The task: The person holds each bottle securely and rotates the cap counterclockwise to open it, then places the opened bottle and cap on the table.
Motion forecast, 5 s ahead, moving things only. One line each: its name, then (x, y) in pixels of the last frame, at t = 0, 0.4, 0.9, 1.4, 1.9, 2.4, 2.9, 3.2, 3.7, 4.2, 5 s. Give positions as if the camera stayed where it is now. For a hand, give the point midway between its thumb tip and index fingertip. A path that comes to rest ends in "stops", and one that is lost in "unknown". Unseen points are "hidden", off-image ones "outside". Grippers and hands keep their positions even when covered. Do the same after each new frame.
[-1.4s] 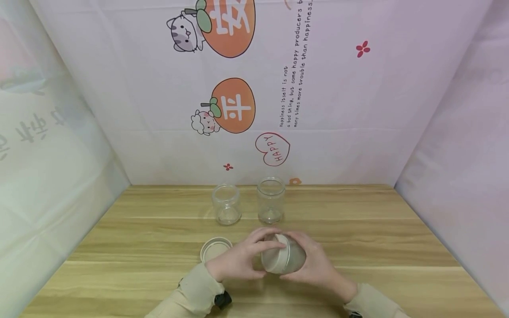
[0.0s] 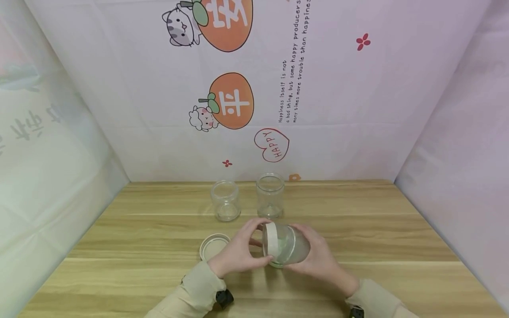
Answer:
short frosted jar: (294, 245) (295, 239) (320, 213) (327, 206) (330, 206) (334, 208) stops
translucent white lid: (270, 242) (267, 241) (264, 241) (263, 239) (263, 239) (269, 239) (284, 238) (299, 239) (319, 244) (334, 247) (342, 252)
left hand: (278, 240) (274, 239) (271, 240) (271, 237) (271, 237) (276, 239) (291, 236) (302, 237) (322, 243) (337, 242) (345, 248)
right hand: (291, 246) (299, 238) (325, 215) (332, 206) (335, 202) (340, 203) (347, 203) (355, 203) (363, 204) (372, 207) (372, 215)

